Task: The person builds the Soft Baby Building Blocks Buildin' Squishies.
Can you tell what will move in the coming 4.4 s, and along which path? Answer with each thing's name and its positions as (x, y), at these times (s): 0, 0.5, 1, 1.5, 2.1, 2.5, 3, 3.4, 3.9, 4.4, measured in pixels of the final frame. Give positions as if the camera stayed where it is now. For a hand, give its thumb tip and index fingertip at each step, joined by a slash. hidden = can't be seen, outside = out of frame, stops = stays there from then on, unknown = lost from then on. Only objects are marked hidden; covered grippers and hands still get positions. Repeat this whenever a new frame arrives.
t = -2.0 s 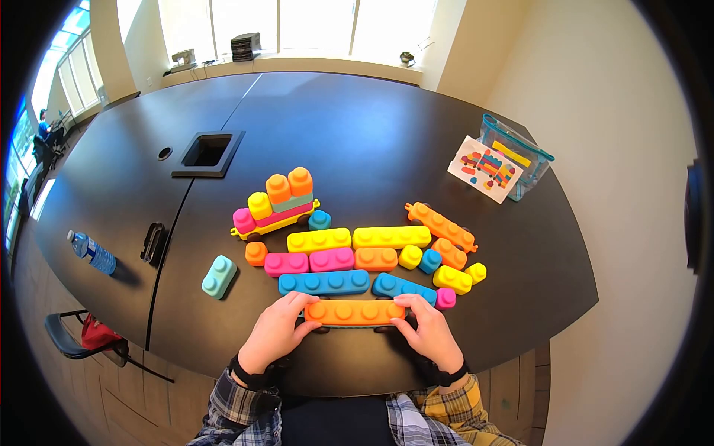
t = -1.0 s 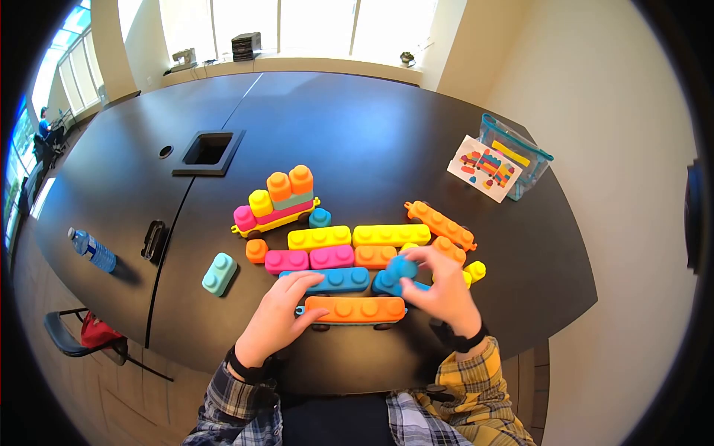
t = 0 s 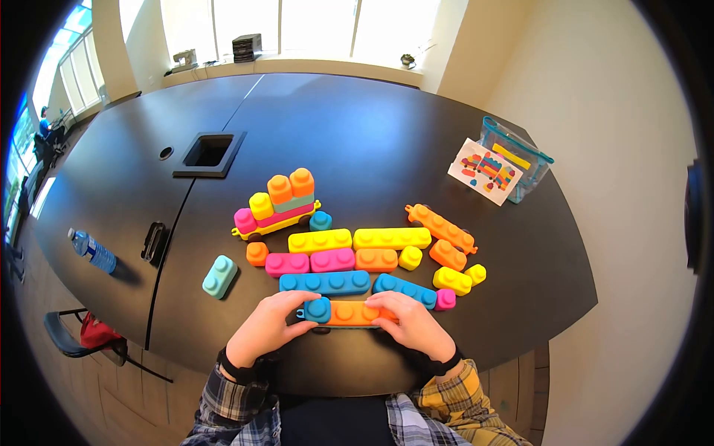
yellow three-stud block: (320, 240) (320, 240) (320, 240) (320, 240) (317, 241) (364, 257) (373, 305) (370, 311) stops
right hand: (374, 319)/(369, 302) (374, 319)/(370, 302) (375, 320)/(369, 302) (377, 303)/(374, 285) (345, 233)/(344, 230) (394, 264)/(397, 248) (406, 312)/(408, 295) (381, 321)/(380, 294) (378, 325)/(377, 298) (391, 317)/(391, 291)

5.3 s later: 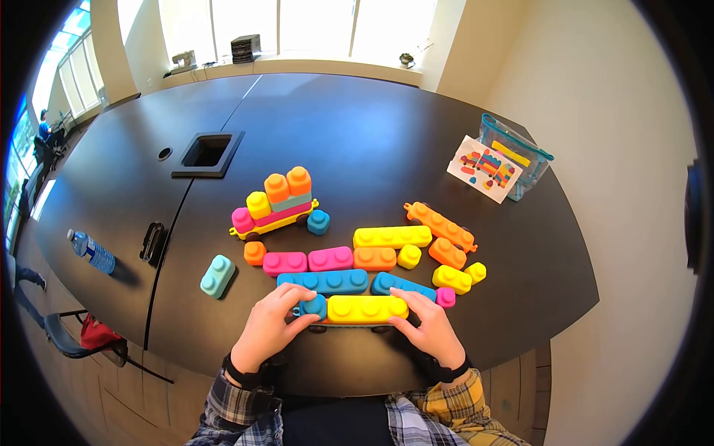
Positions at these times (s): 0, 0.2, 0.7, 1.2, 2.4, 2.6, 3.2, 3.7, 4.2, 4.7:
pink two-stud block: (284, 262) (284, 262) (284, 260) (325, 302) stops
pink two-stud block: (330, 259) (330, 259) (330, 259) (330, 259) (330, 259) (330, 259) (332, 245) (383, 301) stops
right hand: (389, 317)/(392, 287) (390, 317)/(393, 286) (389, 318)/(394, 287) (387, 318)/(392, 287) (383, 289)/(382, 257) (357, 260)/(355, 245) (353, 246)/(352, 235) (406, 305)/(405, 284) (385, 312)/(384, 285) (382, 312)/(384, 283)

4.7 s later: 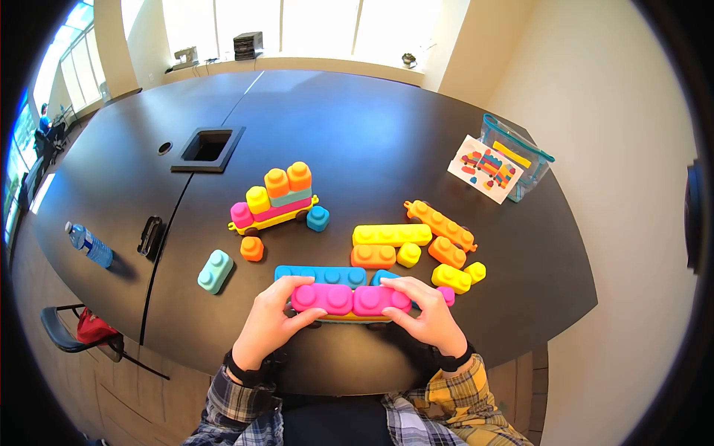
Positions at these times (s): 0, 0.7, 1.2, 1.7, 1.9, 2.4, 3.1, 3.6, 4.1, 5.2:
long blue four-stud block: (320, 274) (320, 274) (320, 274) (319, 271) (316, 247) (356, 300) (353, 289) stops
small orange one-stud block: (252, 249) (252, 249) (252, 249) (252, 249) (252, 249) (252, 249) (252, 249) (252, 249) (252, 249) (270, 248)
left hand: (323, 309)/(310, 279) (321, 308)/(310, 277) (292, 308)/(295, 261) (283, 282)/(281, 261) (276, 279)/(272, 246) (304, 319)/(306, 278) (305, 298)/(307, 258) (306, 300)/(304, 263) (308, 288)/(304, 262) (268, 258)/(264, 234)

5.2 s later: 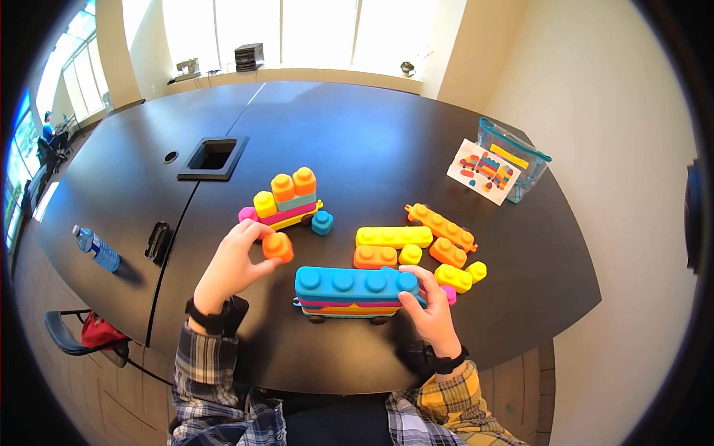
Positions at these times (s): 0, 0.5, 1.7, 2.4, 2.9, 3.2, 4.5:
mint wagon base with long orange block: (349, 313) (349, 313) (354, 305) (371, 203) (363, 204) stops
yellow three-stud block: hidden hidden (365, 297) (378, 192) (371, 194) stops
pink two-stud block: (326, 303) (327, 304) (329, 287) (352, 179) (343, 183) stops
pink two-stud block: (377, 304) (376, 303) (387, 291) (393, 183) (386, 183) stops
long blue four-stud block: (357, 284) (358, 286) (367, 269) (375, 166) (365, 169) stops
small orange one-stud block: (277, 248) (311, 276) (320, 251) (343, 148) (329, 153) stops
orange wheeled wagon base: (442, 227) (442, 227) (442, 227) (442, 227) (442, 227) (442, 227) (447, 196)
left hand: (275, 259)/(270, 235) (305, 292)/(306, 254) (306, 285)/(305, 259) (345, 184)/(330, 165) (288, 177)/(285, 151) (273, 203)/(272, 173) (303, 295)/(302, 270)
right hand: (395, 292)/(400, 265) (395, 292)/(400, 265) (393, 304)/(396, 278) (395, 198)/(398, 172) (390, 197)/(392, 171) (384, 202)/(387, 178) (457, 222)/(462, 204)

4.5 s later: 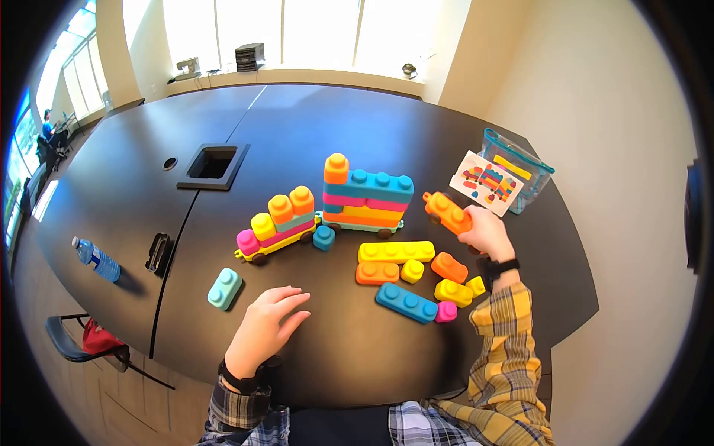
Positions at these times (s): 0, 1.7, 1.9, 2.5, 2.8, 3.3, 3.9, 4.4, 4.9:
orange wheeled wagon base: (451, 214) (364, 339) (363, 339) (361, 341) (361, 350) (357, 350) (368, 349) stops
blue three-stud block: (406, 302) (406, 302) (406, 302) (414, 299) (364, 322) (351, 331) stops
right hand: (460, 238)/(465, 219) (393, 337)/(392, 321) (396, 334)/(397, 319) (432, 309)/(439, 294) (393, 328)/(396, 311) (375, 337)/(377, 319) (395, 338)/(394, 315) (399, 321)/(400, 304) (414, 273)/(421, 263)

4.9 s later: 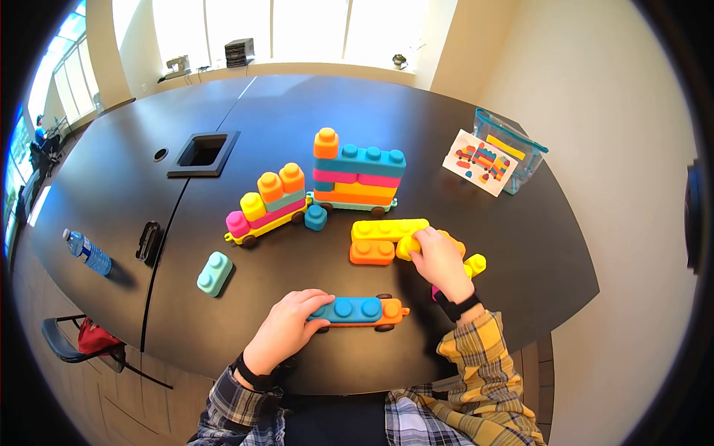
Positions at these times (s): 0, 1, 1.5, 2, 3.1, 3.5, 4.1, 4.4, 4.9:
orange wheeled wagon base: (361, 323) (358, 323) (356, 324) (356, 324) (338, 324) (337, 324) (339, 325) (339, 324) (356, 323)
blue three-stud block: (345, 310) (344, 310) (343, 309) (343, 309) (372, 308) stops
small yellow one-stud block: (408, 248) (393, 308) stops
orange two-stud block: (371, 252) (371, 252) (371, 252) (371, 252) (334, 304) stops
left hand: (327, 321)/(331, 297) (326, 321)/(329, 295) (322, 318)/(318, 290) (324, 320)/(318, 290) (313, 306)/(311, 284) (308, 305)/(307, 283) (318, 314)/(316, 285) stops
right hand: (410, 252)/(417, 241) (394, 317)/(396, 297) (394, 314)/(397, 296) (399, 306)/(399, 285) (350, 313)/(353, 290) (344, 312)/(347, 288) (343, 315)/(346, 290) (344, 315)/(345, 290) (447, 244)/(456, 233)

